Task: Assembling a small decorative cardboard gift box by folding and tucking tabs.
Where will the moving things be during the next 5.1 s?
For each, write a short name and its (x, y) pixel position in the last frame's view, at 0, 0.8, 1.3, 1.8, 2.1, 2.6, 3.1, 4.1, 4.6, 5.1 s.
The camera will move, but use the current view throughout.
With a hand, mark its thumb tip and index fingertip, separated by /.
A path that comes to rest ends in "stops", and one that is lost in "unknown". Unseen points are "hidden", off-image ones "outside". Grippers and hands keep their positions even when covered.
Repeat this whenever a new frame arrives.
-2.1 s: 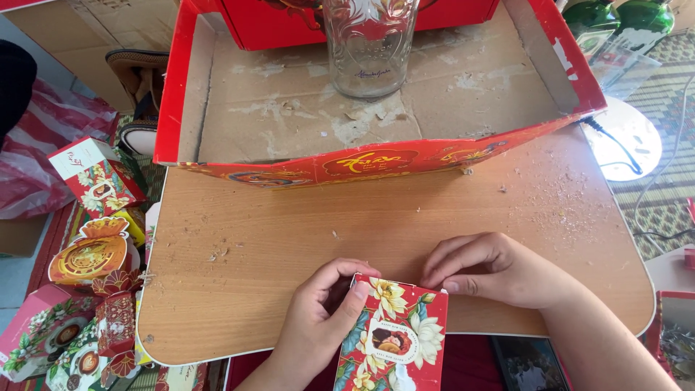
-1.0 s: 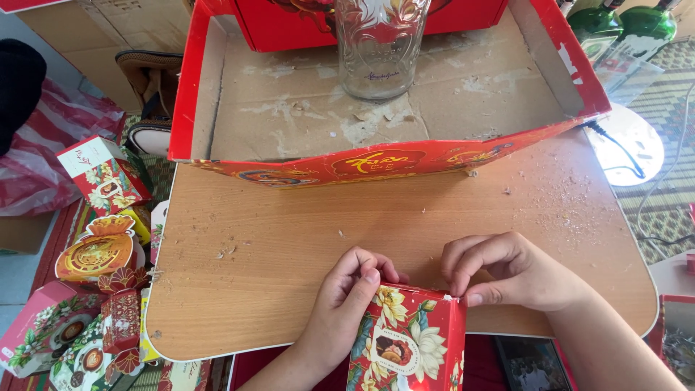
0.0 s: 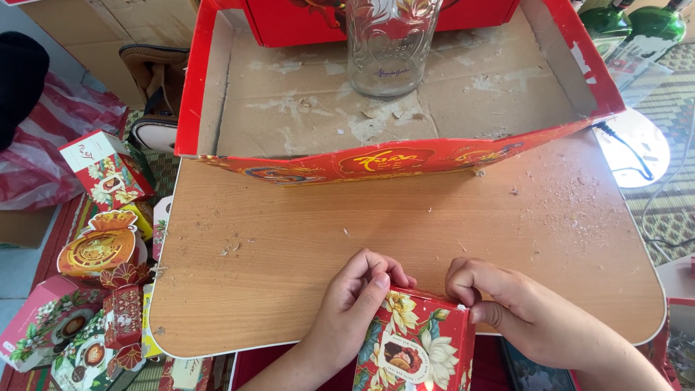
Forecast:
red floral Lotus gift box: (415, 350) (415, 347) (415, 347) (416, 350) (416, 348) (414, 346) (418, 340) (453, 351) (451, 327) (437, 310)
left hand: (388, 280)/(389, 286) (385, 275)/(390, 283) (387, 276)/(391, 284) (388, 282)/(388, 289) (386, 280)/(390, 285) (382, 275)/(391, 283) (388, 313)/(405, 304) (404, 336)/(428, 322) (393, 317)/(419, 286) (419, 379)/(407, 219)
right hand: (469, 315)/(474, 313) (471, 307)/(486, 306) (474, 314)/(473, 308) (475, 312)/(472, 313) (472, 303)/(480, 311) (537, 249)/(517, 238) (513, 255)/(499, 250) (466, 344)/(445, 305) (528, 334)/(486, 297) (474, 374)/(462, 281)

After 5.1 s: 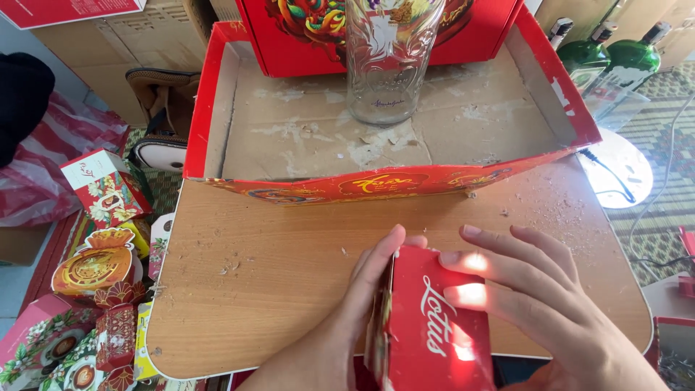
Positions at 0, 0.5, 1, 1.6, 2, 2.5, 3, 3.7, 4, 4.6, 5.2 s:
red floral Lotus gift box: (432, 320) (419, 313) stops
left hand: (415, 385)/(404, 234) (385, 347)/(429, 265) (387, 339)/(427, 278) (385, 337)/(425, 279) (385, 336)/(426, 280) (384, 333)/(424, 278) (384, 333)/(424, 280) (387, 332)/(425, 278) (387, 334)/(425, 278) (382, 330)/(423, 279) (380, 329)/(422, 277)
right hand: (468, 383)/(455, 293) (460, 349)/(454, 315) (464, 341)/(449, 315) (468, 342)/(449, 312) (464, 346)/(451, 317) (469, 349)/(441, 311) (472, 326)/(454, 312) (473, 333)/(449, 306) (480, 323)/(468, 317) (546, 303)/(535, 252) (547, 389)/(520, 284)

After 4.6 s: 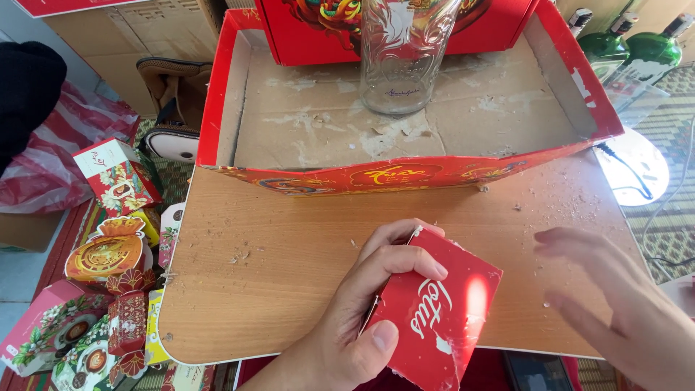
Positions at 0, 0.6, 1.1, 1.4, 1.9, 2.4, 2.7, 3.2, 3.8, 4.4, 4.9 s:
right hand: (560, 303)/(549, 251) (556, 390)/(532, 283) (547, 380)/(533, 277) outside/(533, 276) (533, 374)/(527, 275) outside/(527, 272) (537, 372)/(527, 272) (544, 359)/(526, 271) (540, 356)/(526, 271) (549, 291)/(536, 268) outside/(498, 299)

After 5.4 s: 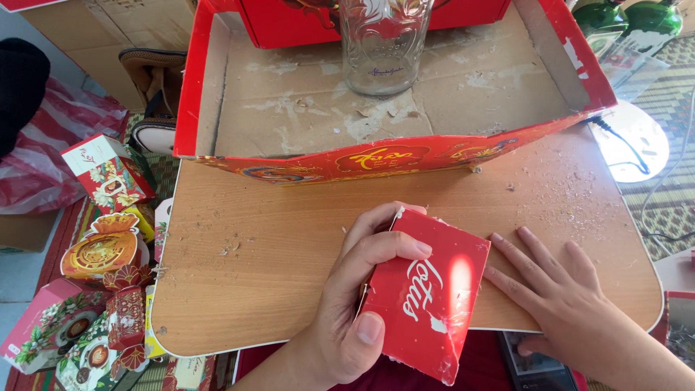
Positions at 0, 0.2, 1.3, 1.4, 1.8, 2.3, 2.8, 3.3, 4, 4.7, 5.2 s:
red floral Lotus gift box: (426, 294) (427, 294) (486, 258) (497, 241) (495, 238) (527, 227) (524, 227) (500, 241) (477, 224) (486, 247) (482, 240)
left hand: (378, 314)/(427, 252) (378, 314)/(426, 254) (447, 328)/(423, 230) (456, 319)/(430, 239) (454, 330)/(434, 265) (425, 347)/(402, 367) (407, 293)/(392, 233) (429, 308)/(424, 246) (415, 286)/(387, 214) (419, 303)/(392, 248) (424, 303)/(398, 245)
right hand: (522, 370)/(485, 263) (520, 366)/(485, 264) (450, 335)/(435, 254) (449, 331)/(435, 252) (467, 266)/(459, 222) (465, 270)/(459, 227) (473, 280)/(465, 236) (475, 291)/(459, 228) (467, 288)/(467, 244) (454, 287)/(464, 218) (457, 288)/(465, 219)

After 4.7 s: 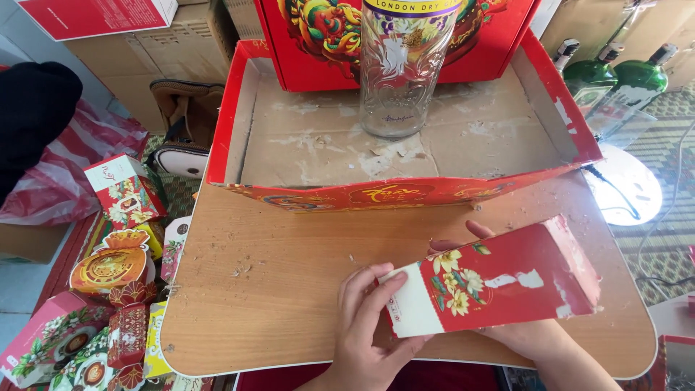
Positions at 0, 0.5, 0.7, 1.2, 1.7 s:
red floral Lotus gift box: (491, 280) (487, 274) (484, 269) (491, 259) (470, 259)
left hand: (427, 332)/(402, 276) (431, 331)/(408, 274) (428, 331)/(405, 271) (440, 328)/(414, 260) (440, 336)/(399, 254)
right hand: (460, 318)/(469, 252) (462, 319)/(470, 252) (473, 320)/(477, 268) (500, 304)/(504, 254) (465, 311)/(554, 249)

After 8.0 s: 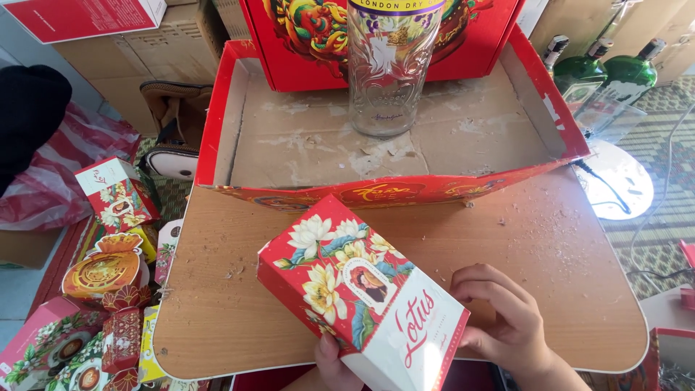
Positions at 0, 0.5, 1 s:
red floral Lotus gift box: (364, 295) (377, 298) (375, 296)
right hand: (448, 343)/(453, 298) (469, 298)/(459, 301) (465, 304)/(465, 303)

